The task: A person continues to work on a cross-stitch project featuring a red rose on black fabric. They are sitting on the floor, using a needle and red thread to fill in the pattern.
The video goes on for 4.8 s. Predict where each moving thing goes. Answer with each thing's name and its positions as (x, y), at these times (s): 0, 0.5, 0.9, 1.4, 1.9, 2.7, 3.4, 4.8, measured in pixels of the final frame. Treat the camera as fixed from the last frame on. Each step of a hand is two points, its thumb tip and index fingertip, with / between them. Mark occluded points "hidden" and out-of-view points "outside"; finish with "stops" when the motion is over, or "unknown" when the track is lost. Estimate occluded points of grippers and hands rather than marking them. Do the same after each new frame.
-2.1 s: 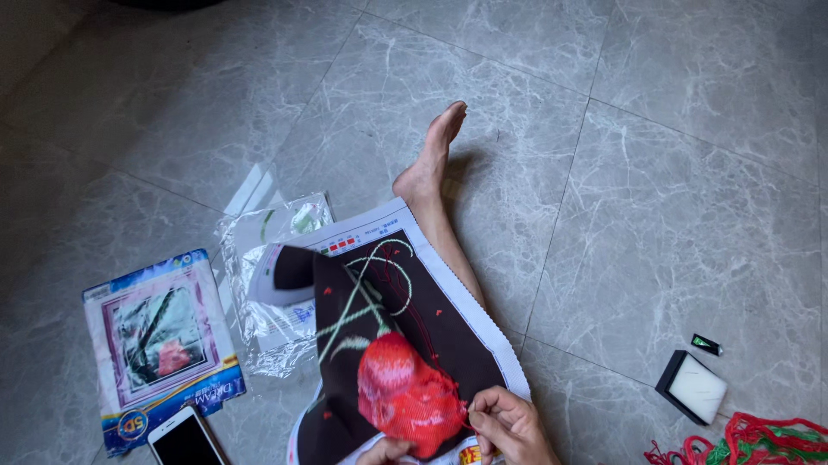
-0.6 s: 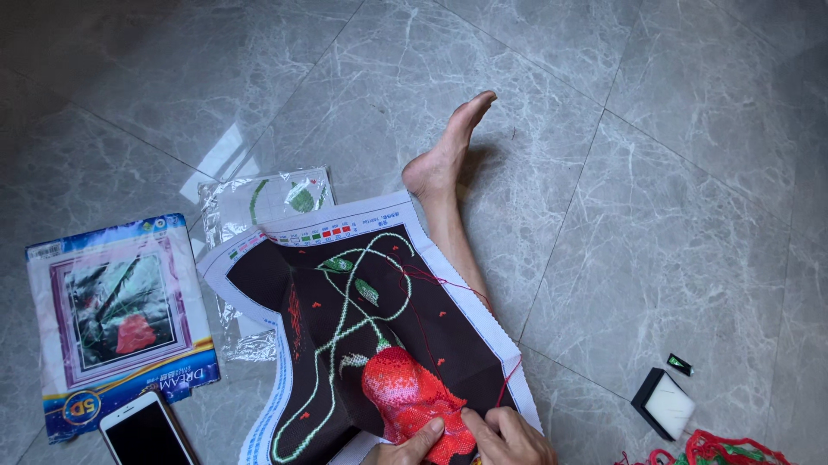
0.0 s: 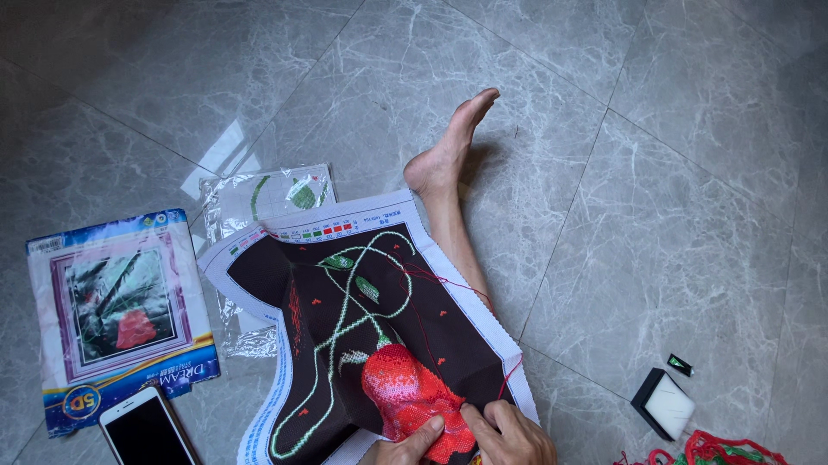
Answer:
left hand: (438, 421)/(444, 403) (438, 421)/(438, 408) (440, 422)/(442, 408) (444, 422)/(441, 410) (445, 403)/(445, 401) (446, 403)/(455, 420) (447, 408)/(454, 400) (452, 413)/(447, 391)
right hand: (503, 421)/(463, 404) (492, 419)/(463, 405) (481, 425)/(464, 405) (456, 432)/(461, 400) (480, 412)/(461, 405) (477, 410)/(463, 409) (468, 415)/(463, 412) (473, 415)/(465, 403)

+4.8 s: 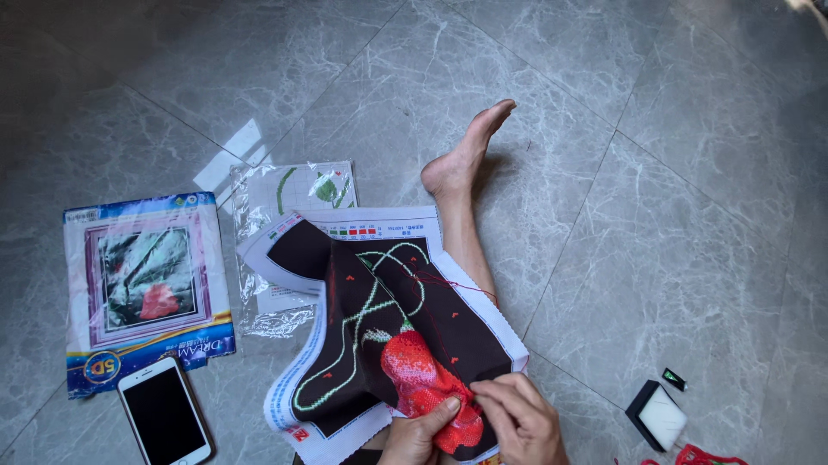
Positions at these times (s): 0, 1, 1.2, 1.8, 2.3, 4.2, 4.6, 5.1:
needle with red thread: (471, 389) (467, 405) (468, 406) (466, 405) (467, 410) (469, 349) (466, 346) (635, 172)
left hand: (456, 401)/(452, 381) (452, 403)/(443, 382) (452, 403)/(442, 382) (452, 401)/(453, 386) (453, 406)/(450, 392) (432, 408)/(429, 381) (445, 416)/(433, 384) (445, 418)/(429, 383)
right hand: (479, 399)/(473, 387) (476, 413)/(467, 409) (478, 413)/(468, 407) (481, 415)/(467, 407) (477, 418)/(467, 413) (493, 359)/(477, 338) (463, 361)/(468, 362) (659, 132)/(665, 159)

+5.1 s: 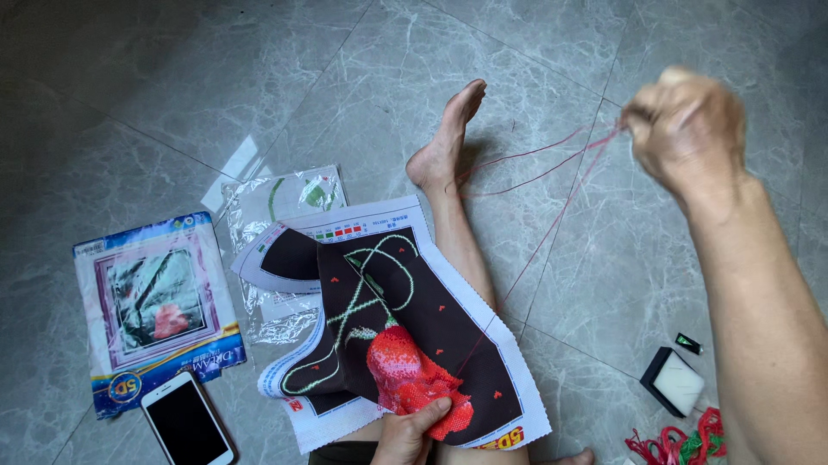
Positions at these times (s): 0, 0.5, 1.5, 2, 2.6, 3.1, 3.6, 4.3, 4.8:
black cross-stitch fabric with red rose: (388, 323) (389, 330) (381, 339) (395, 321) (412, 300) (411, 318) (402, 325) stops
needle with red thread: (605, 138) (455, 362) (482, 289) (470, 258) (518, 265) (513, 372) (458, 417) (463, 415) (454, 417)
left hand: (450, 400)/(434, 368) (441, 415)/(444, 395) (441, 433)/(435, 415) unknown
right hand: (624, 94)/(633, 121) (460, 397)/(451, 388) (478, 281)/(490, 284) (452, 282)/(451, 277) (513, 258)/(526, 265) (536, 387)/(514, 382) (466, 420)/(456, 415) (476, 425)/(466, 410) (462, 416)/(455, 412)

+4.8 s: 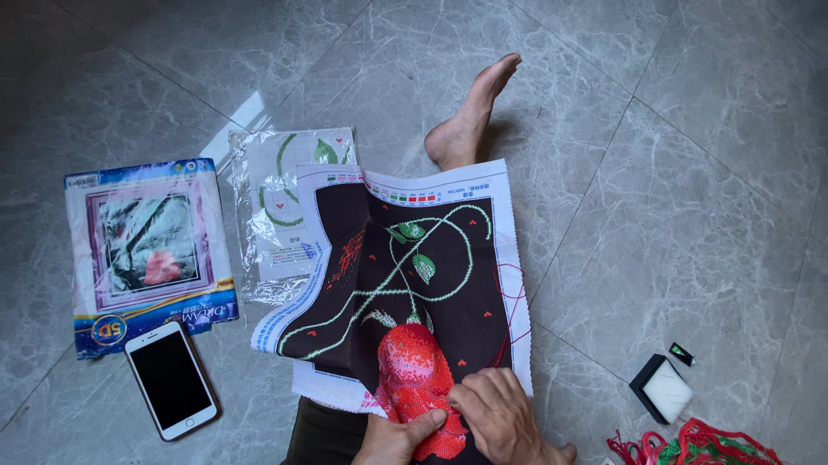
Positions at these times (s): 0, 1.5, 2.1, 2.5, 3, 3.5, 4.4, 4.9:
needle with red thread: (450, 399) (466, 414) (461, 413) (461, 412) (460, 413) (463, 411) (486, 384) hidden
left hand: (444, 412)/(424, 372) (444, 411)/(424, 380) (444, 410)/(421, 374) (444, 411)/(425, 380) (444, 409)/(426, 382) (444, 410)/(423, 382) (446, 412)/(446, 401) (449, 407)/(420, 368)
right hand: (459, 400)/(452, 395) (481, 412)/(472, 411) (490, 417)/(465, 406) (480, 420)/(465, 408) (474, 420)/(463, 410) (471, 414)/(468, 402) (502, 441)/(512, 411) unknown

